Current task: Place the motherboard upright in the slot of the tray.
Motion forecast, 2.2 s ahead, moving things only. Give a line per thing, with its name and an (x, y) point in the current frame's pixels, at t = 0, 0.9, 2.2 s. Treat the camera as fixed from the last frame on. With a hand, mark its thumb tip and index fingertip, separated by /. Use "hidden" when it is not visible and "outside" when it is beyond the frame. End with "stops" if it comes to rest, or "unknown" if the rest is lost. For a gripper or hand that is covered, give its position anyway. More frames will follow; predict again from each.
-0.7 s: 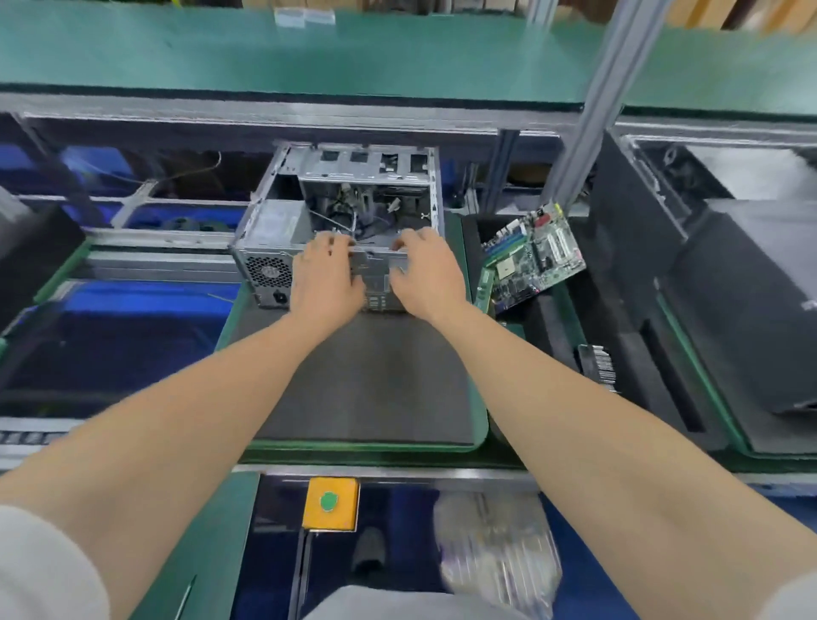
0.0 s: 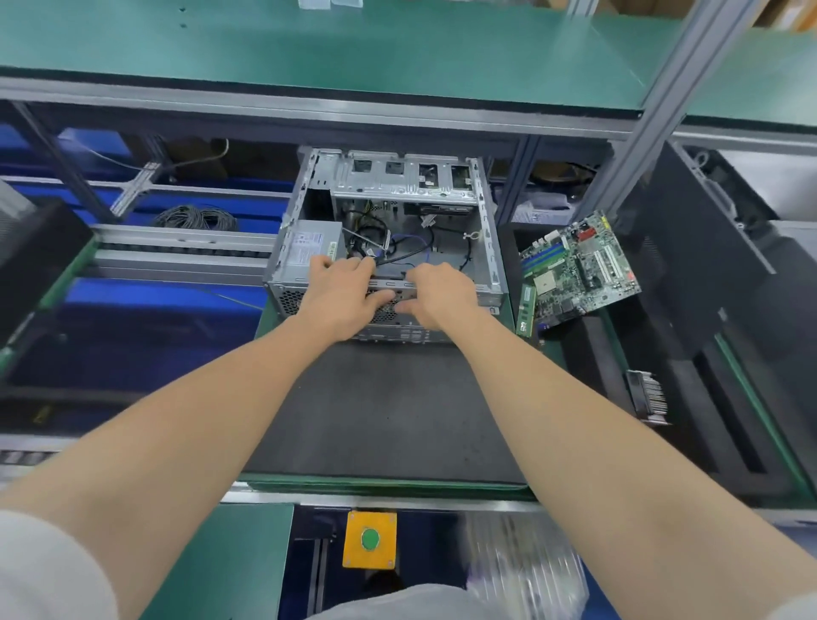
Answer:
open gray computer case: (387, 240) (384, 297) (388, 304)
left hand: (391, 287)/(367, 281) (392, 379)/(366, 369) (368, 539)/(351, 532)
right hand: (393, 303)/(413, 287) (390, 391)/(415, 379) (368, 537)/(392, 523)

